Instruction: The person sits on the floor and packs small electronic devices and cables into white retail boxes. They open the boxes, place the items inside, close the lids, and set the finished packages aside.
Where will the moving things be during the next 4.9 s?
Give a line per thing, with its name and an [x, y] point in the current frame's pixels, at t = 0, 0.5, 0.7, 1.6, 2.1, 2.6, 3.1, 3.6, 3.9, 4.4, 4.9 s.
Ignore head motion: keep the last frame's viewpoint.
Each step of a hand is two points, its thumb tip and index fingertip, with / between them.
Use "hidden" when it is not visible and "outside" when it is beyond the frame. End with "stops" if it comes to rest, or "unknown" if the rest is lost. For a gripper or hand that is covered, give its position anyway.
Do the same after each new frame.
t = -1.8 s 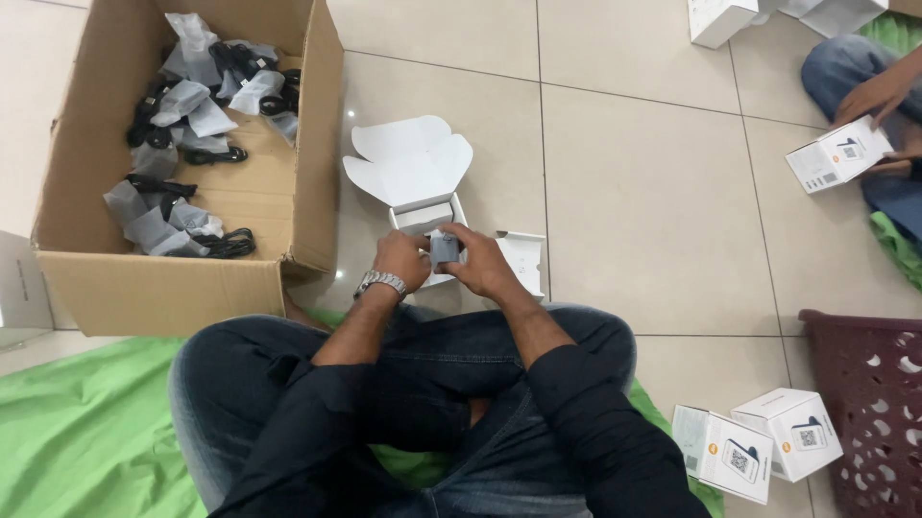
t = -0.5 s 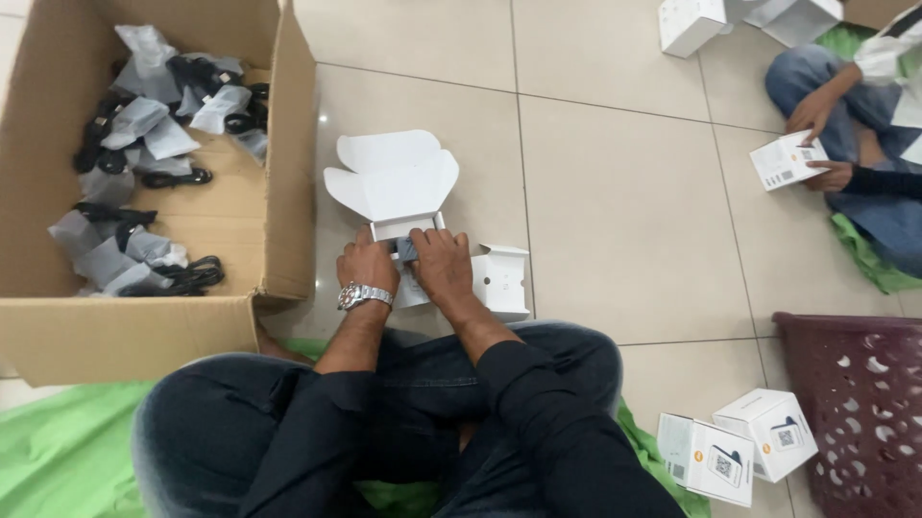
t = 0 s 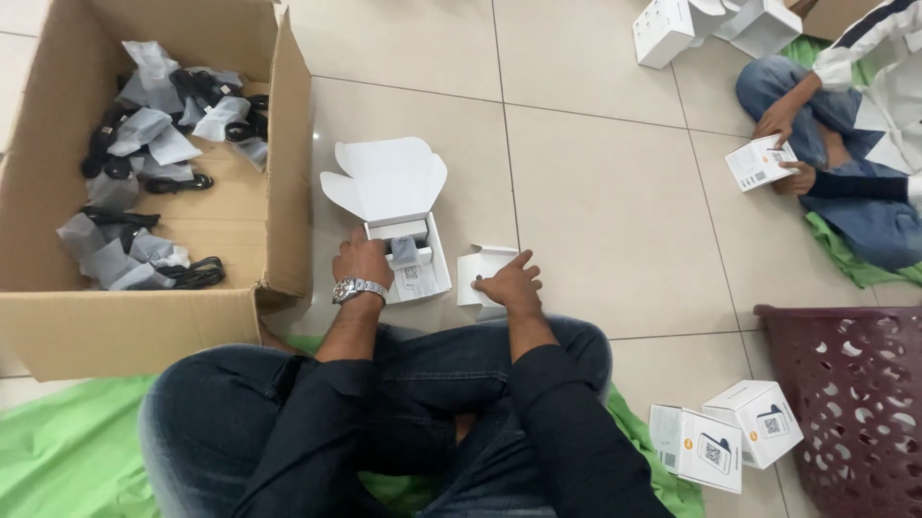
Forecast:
white cardboard insert: [484, 276] [475, 274] [474, 272] [428, 239] [414, 249] [415, 253] [408, 260] [402, 260] [401, 258] [400, 250] [407, 259]
left hand: [377, 260]/[382, 253] [383, 267]/[387, 240] [387, 268]/[385, 237] [401, 271]/[395, 222] [390, 289]/[381, 228] [389, 293]/[385, 236] [393, 295]/[375, 228] [384, 285]/[375, 236] [377, 283]/[375, 219] [390, 288]/[371, 213] [332, 171]/[321, 197]
right hand: [474, 286]/[533, 253] [460, 294]/[515, 260] [484, 275]/[515, 265] [451, 266]/[443, 213] [446, 279]/[431, 222] [444, 283]/[423, 229] [440, 283]/[426, 232] [438, 267]/[419, 236] [423, 287]/[412, 221] [424, 277]/[417, 216] [453, 167]/[442, 187]

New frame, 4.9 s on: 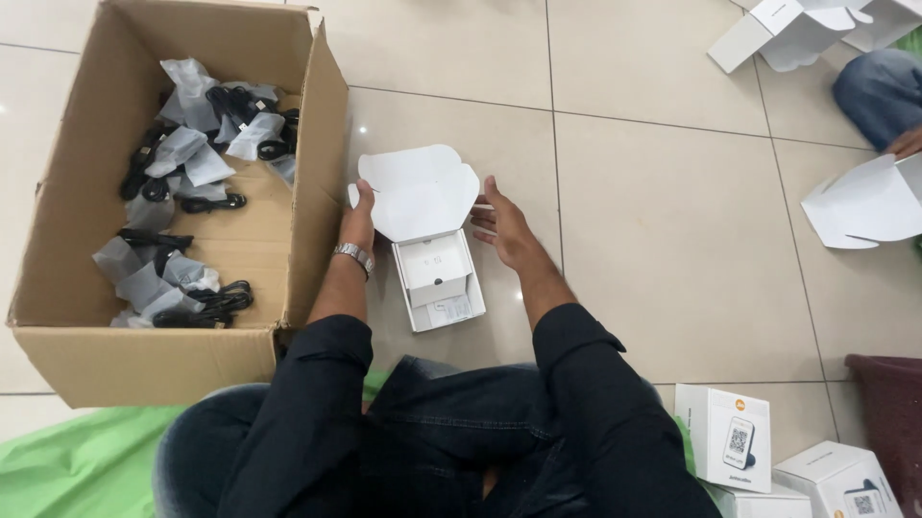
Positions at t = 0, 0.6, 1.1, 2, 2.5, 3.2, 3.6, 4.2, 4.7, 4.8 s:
white retail box: [434, 262] [447, 260] [448, 284] [446, 278] [445, 280] [446, 272] [450, 263] [453, 268] [454, 282] [456, 283]
left hand: [364, 179]/[356, 202] [412, 251]/[403, 209] [412, 285]/[418, 234] [392, 234]/[400, 239] [416, 286]/[400, 286] [420, 293]/[407, 283] [421, 274]/[412, 280] [422, 270]/[414, 285] [423, 269]/[405, 279] [425, 272]/[407, 278]
right hand: [490, 178]/[479, 195] [488, 261]/[490, 196] [482, 294]/[481, 229] [502, 253]/[484, 250] [468, 297]/[478, 277] [478, 285]/[472, 285] [488, 268]/[475, 282] [493, 266]/[486, 284] [488, 271]/[487, 268] [490, 269]/[486, 266]

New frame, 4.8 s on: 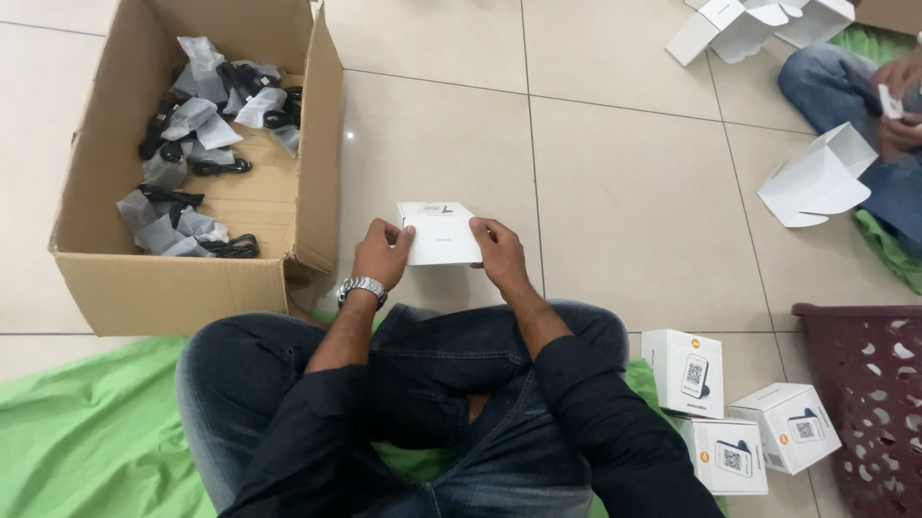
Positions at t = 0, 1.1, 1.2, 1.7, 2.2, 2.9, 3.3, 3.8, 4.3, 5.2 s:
white retail box: [439, 235] [34, 173] outside outside [13, 316] stops
white retail box: [684, 373] [684, 373] [684, 373] [684, 373] [684, 373] [598, 240] [408, 204] [403, 220] [419, 233] [421, 246]
left hand: [410, 227]/[395, 236] [37, 229]/[5, 215] outside [17, 349]/outside [398, 242]/[410, 231] [585, 237]/[554, 223] [391, 196]/[364, 187] [391, 219]/[356, 200] [389, 228]/[377, 214] [387, 249]/[386, 224]
right hand: [470, 221]/[467, 224] [131, 214]/[168, 144] [16, 261]/[65, 186] [74, 378]/[62, 334] [470, 229]/[472, 199] [589, 264]/[630, 231] [450, 214]/[461, 200] [453, 230]/[445, 260] [469, 207]/[468, 204] [426, 248]/[431, 196]

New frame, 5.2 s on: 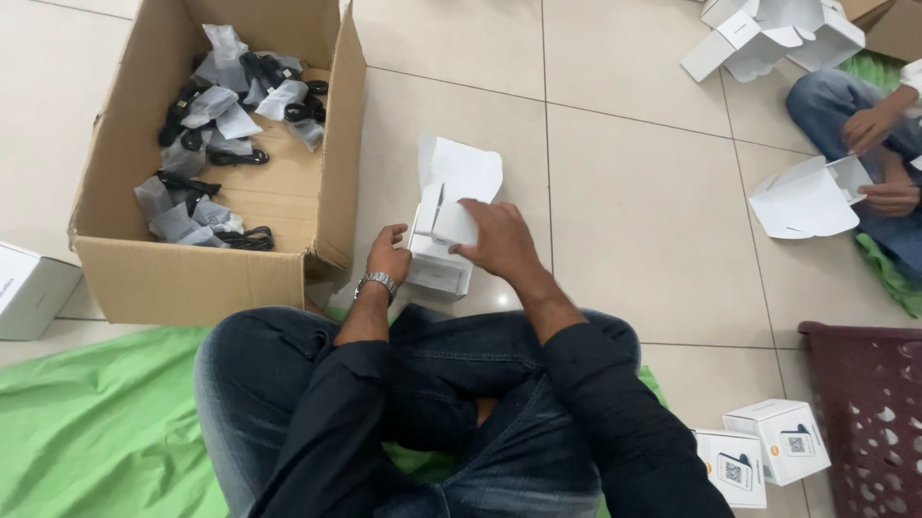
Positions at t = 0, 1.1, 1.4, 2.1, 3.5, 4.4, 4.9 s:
white retail box: [441, 252] [441, 252] [440, 252] [441, 254] [439, 255] [437, 245] [441, 231]
white cardboard insert: [449, 220] [532, 245] stops
left hand: [404, 251]/[404, 227] [419, 273]/[420, 256] [420, 273]/[421, 258] [412, 267]/[420, 262] [410, 264]/[415, 262] [249, 163]/[250, 152] [213, 167]/[205, 152]
right hand: [451, 255]/[460, 204] [448, 273]/[452, 258] [462, 251]/[456, 245] [458, 248]/[458, 226] [456, 249]/[453, 237] [427, 210]/[420, 201] [245, 156]/[243, 140]

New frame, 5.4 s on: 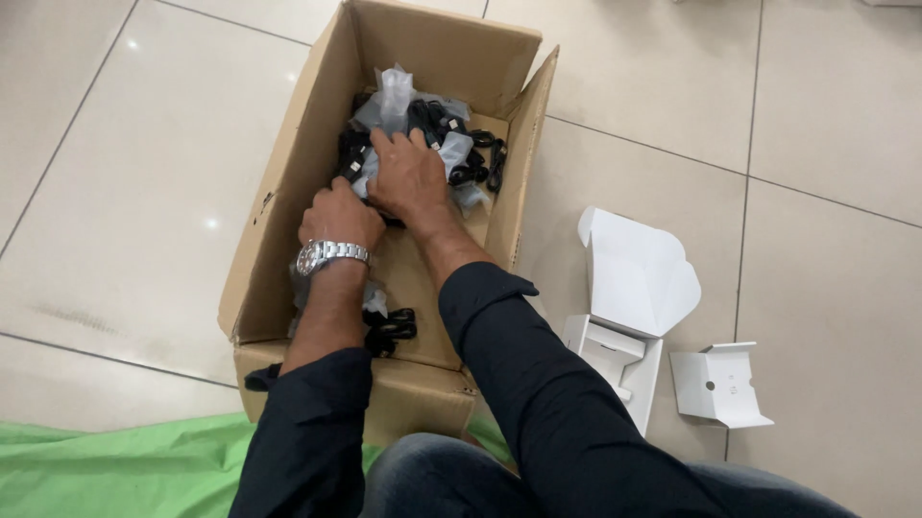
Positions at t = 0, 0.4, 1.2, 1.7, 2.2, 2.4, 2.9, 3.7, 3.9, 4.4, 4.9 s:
white retail box: [619, 353] [619, 353] [619, 353] [619, 353] [619, 353] [586, 339] [568, 320] [568, 320] [568, 320] [566, 314] [576, 317]
white cardboard insert: [717, 386] [717, 386] [717, 386] [717, 386] [717, 386] [717, 386] [717, 386] [717, 386] [717, 386] [717, 386] [697, 331]
plastic-wrapped power adapter: [369, 167] [609, 223] [641, 362] [598, 356] [599, 361] [590, 357] [564, 339] [560, 328] [560, 325] [572, 327] [572, 327]
coiled black cable: hidden [509, 263] [616, 367] hidden hidden hidden hidden [541, 319] [542, 318] [551, 321] [551, 321]
left hand: [362, 204]/[343, 191] [473, 266]/[476, 254] [634, 345]/[614, 306] [571, 322]/[573, 310] [558, 348]/[572, 336] [551, 342]/[559, 335] [528, 320]/[527, 318] [523, 328]/[522, 323] [524, 327]/[522, 323] [534, 326]/[528, 317] [541, 327]/[551, 302]
right hand: [382, 165]/[374, 137] [626, 221]/[598, 182] [641, 343]/[622, 337] [613, 395]/[621, 368] [597, 385]/[608, 337] [587, 368]/[588, 324] [559, 361]/[570, 312] [563, 346]/[570, 316] [568, 341]/[566, 326] [595, 338]/[607, 313] [665, 346]/[710, 329]

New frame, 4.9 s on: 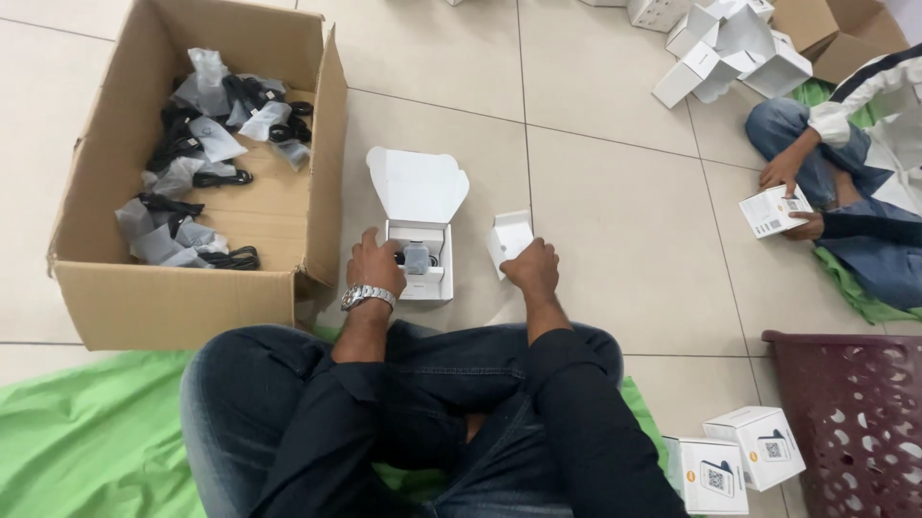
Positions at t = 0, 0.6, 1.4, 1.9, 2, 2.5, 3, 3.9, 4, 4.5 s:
white cardboard insert: [511, 242] [421, 248] [417, 258] [417, 260] [418, 261] [418, 258] [414, 255] [414, 253] [414, 253] [410, 245]
left hand: [396, 271]/[400, 248] [389, 264]/[403, 216] [388, 271]/[391, 246] [385, 267]/[388, 251] [385, 269]/[389, 251] [395, 282]/[395, 244] [391, 276]/[395, 231] [392, 282]/[388, 226] [391, 278]/[386, 225] [390, 274]/[381, 222]
right hand: [506, 271]/[538, 250] [444, 284]/[430, 229] [454, 276]/[415, 234] [447, 259]/[429, 245] [447, 261]/[426, 245] [453, 265]/[426, 243] [443, 272]/[417, 236] [442, 272]/[420, 236] [443, 270]/[420, 235] [443, 257]/[420, 231]

